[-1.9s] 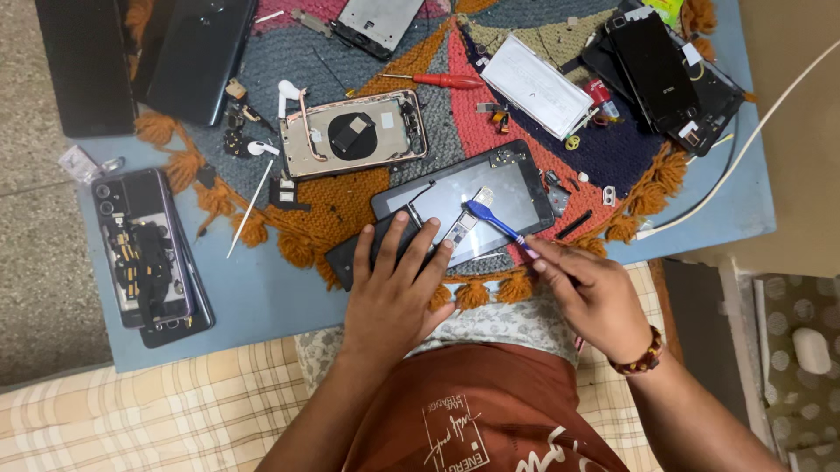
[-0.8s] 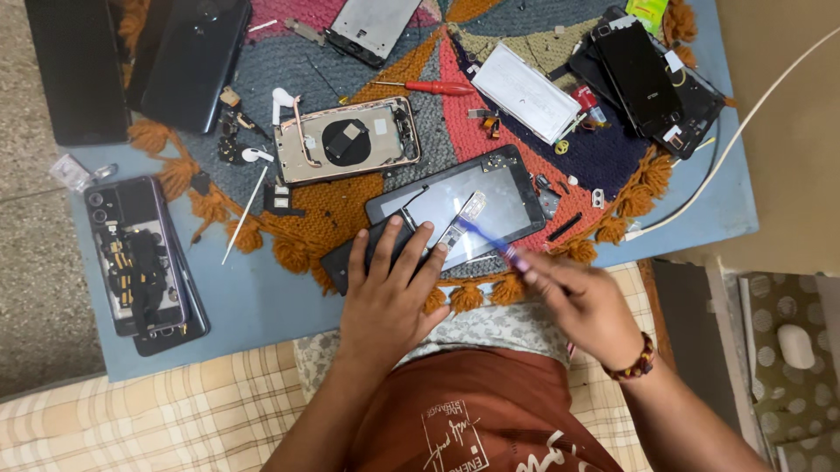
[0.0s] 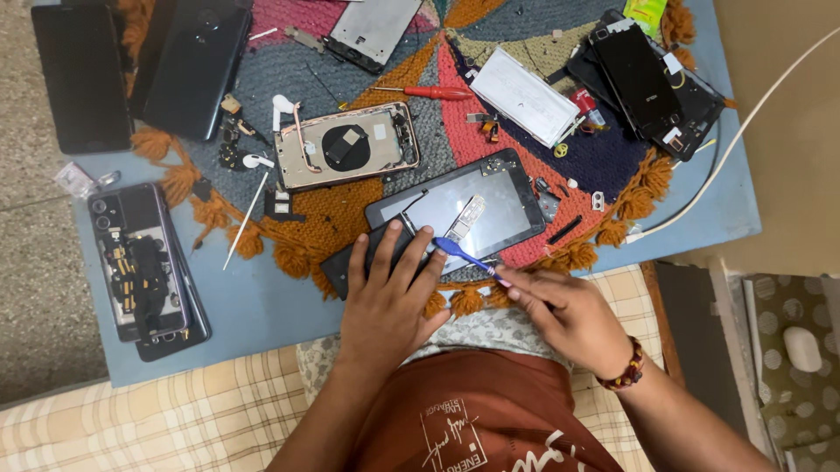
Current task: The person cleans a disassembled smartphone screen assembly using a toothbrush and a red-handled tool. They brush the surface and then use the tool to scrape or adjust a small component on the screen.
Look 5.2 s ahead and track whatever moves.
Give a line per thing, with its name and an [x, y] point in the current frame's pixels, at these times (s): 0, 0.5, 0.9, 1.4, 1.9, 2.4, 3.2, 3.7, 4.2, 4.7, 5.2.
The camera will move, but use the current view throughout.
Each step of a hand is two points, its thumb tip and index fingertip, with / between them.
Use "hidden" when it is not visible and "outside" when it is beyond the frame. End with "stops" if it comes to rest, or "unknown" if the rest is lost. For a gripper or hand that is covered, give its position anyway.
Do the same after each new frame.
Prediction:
blue and pink toothbrush: [500, 277] [511, 261] [501, 276] [519, 255] [517, 261] [501, 279] [525, 257] [517, 263] [506, 274] [522, 254] [501, 276]
right hand: [517, 297]/[502, 272] [522, 280]/[511, 254] [519, 297]/[505, 271] [532, 277]/[523, 250] [528, 282]/[515, 257] [520, 302]/[505, 276] [536, 279]/[527, 252] [533, 285]/[517, 260] [525, 297]/[510, 270] [537, 276]/[528, 248] [521, 301]/[506, 271]

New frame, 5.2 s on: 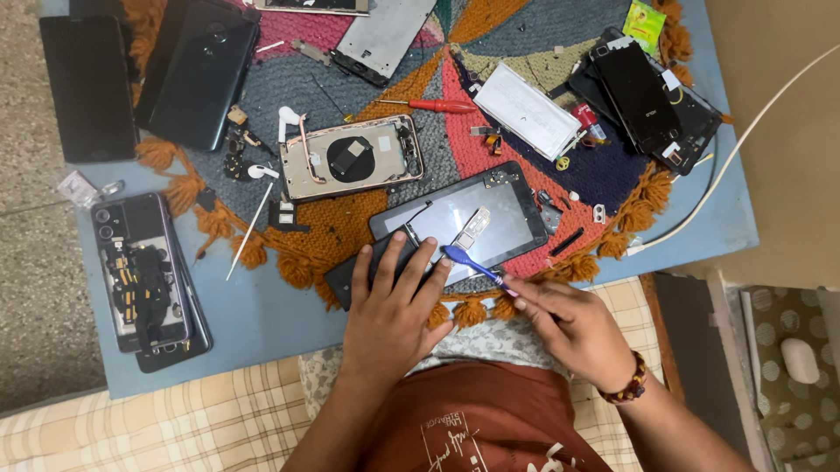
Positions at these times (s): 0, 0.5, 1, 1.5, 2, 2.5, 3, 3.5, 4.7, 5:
blue and pink toothbrush: [505, 285] [531, 264] [514, 285] [525, 274] [513, 281] [517, 267] [523, 257] [509, 274] [557, 243] [587, 217]
right hand: [525, 309]/[511, 280] [543, 288]/[536, 261] [526, 308]/[516, 278] [538, 299]/[527, 271] [531, 303]/[515, 271] [531, 289]/[518, 259] [537, 278]/[526, 252] [525, 294]/[510, 263] [562, 264]/[560, 234] [590, 246]/[597, 213]

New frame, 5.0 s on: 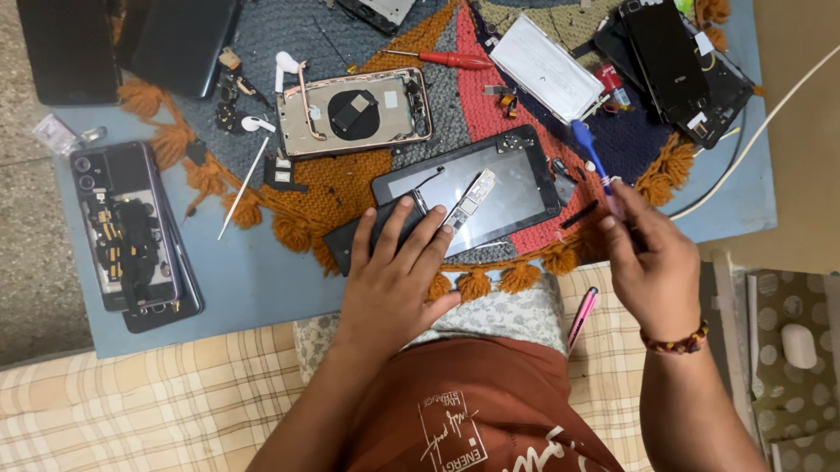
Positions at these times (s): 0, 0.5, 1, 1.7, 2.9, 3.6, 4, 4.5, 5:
blue and pink toothbrush: [609, 191] [650, 167] [631, 181] [617, 174] stops
red-handled screwdriver: [440, 58] [440, 58] [440, 58] [440, 58] [440, 58] [440, 58] [427, 63] [479, 56] [598, 199]
left hand: [459, 303]/[446, 233] [460, 297]/[448, 235] [500, 310]/[461, 232] [502, 287]/[473, 217] [498, 277]/[476, 219] [494, 278]/[472, 220] stops
right hand: [609, 222]/[620, 188] [635, 197]/[659, 167] [634, 224]/[654, 198] [505, 259]/[506, 241] [625, 255]/[618, 252] [561, 203]/[549, 186] [459, 92]/[449, 63] [514, 79]/[523, 68] [602, 194]/[624, 201]

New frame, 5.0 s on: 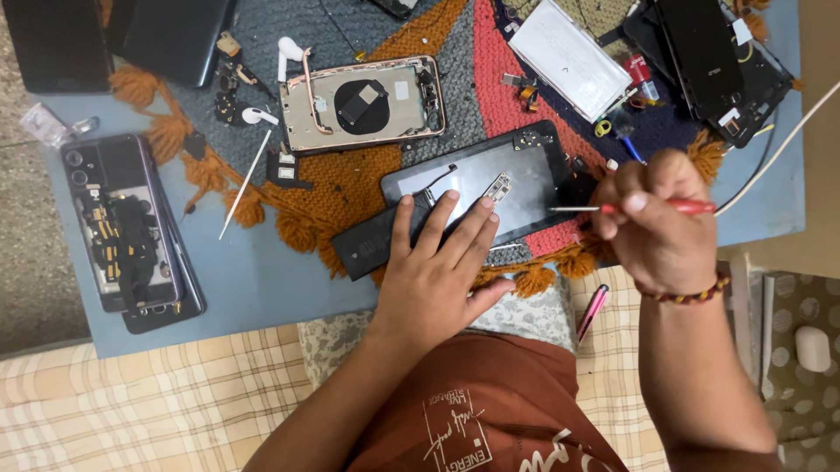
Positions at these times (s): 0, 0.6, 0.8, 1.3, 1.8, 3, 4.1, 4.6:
red-handled screwdriver: [633, 207] [557, 221] [557, 221] [551, 228] [546, 230] stops
right hand: [634, 197]/[657, 205] [529, 217]/[546, 217] [528, 216]/[547, 218] [519, 219]/[538, 225] [513, 223]/[532, 227] stops

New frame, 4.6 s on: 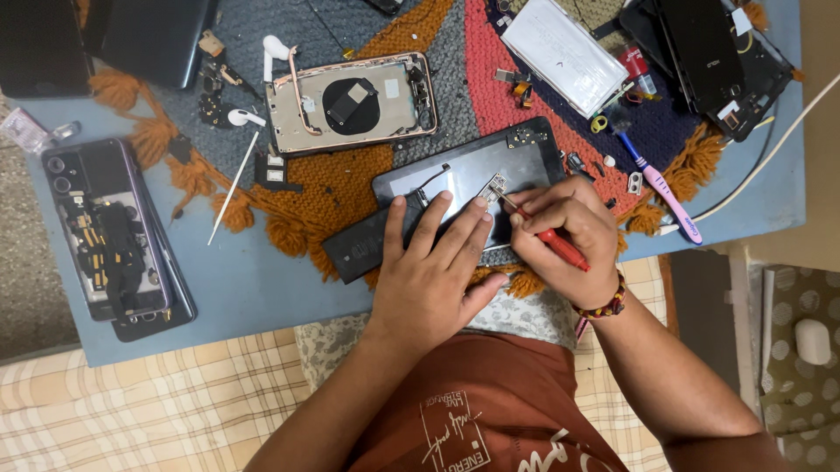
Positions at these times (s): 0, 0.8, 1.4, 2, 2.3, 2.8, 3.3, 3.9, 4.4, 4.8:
red-handled screwdriver: [542, 232] [546, 228] [547, 227] [547, 222] [558, 220] [560, 230] [560, 229] [562, 225] stops
right hand: [512, 222]/[530, 228] [516, 216]/[534, 223] [516, 214]/[535, 223] [519, 210]/[538, 218] [530, 207]/[549, 217] [534, 218]/[556, 227] [533, 218]/[554, 225] [536, 213]/[556, 222] [536, 209]/[552, 218] [537, 207]/[554, 215]

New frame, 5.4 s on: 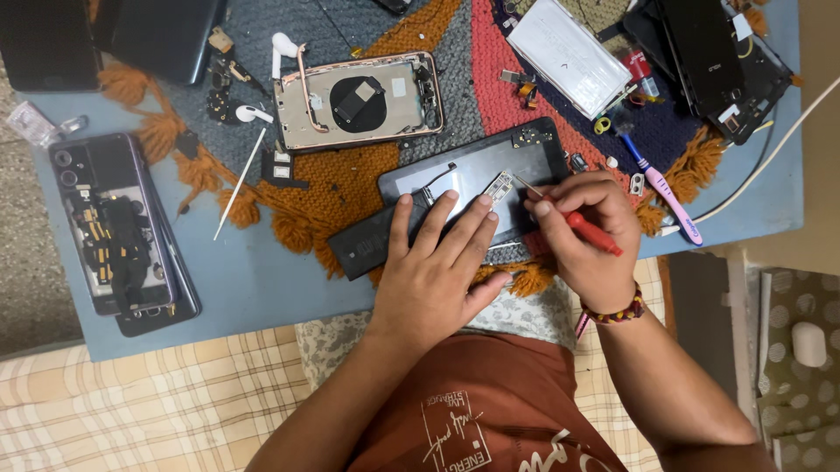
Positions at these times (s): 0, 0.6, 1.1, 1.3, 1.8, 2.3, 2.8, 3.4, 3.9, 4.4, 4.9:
blue and pink toothbrush: [651, 174] [651, 174] [651, 174] [661, 177] [658, 180] [659, 180] [662, 183] [692, 174] [545, 248] [541, 247] [534, 252]
red-handled screwdriver: [567, 215] [598, 205] [578, 163] stops
left hand: [506, 279]/[489, 221] [500, 289]/[487, 249] [475, 297]/[449, 251] [479, 298]/[455, 245] [463, 296]/[460, 236] [442, 274]/[458, 232] [437, 272]/[456, 232] stops
right hand: [542, 206]/[563, 206] [566, 198]/[592, 168] [639, 171]/[668, 156] [642, 182]/[669, 166] [651, 179]/[667, 170] [665, 183]/[672, 174] [681, 190]/[680, 178] [693, 182]/[704, 163] [553, 259]/[544, 232] [546, 256]/[538, 230] [539, 261]/[528, 235]

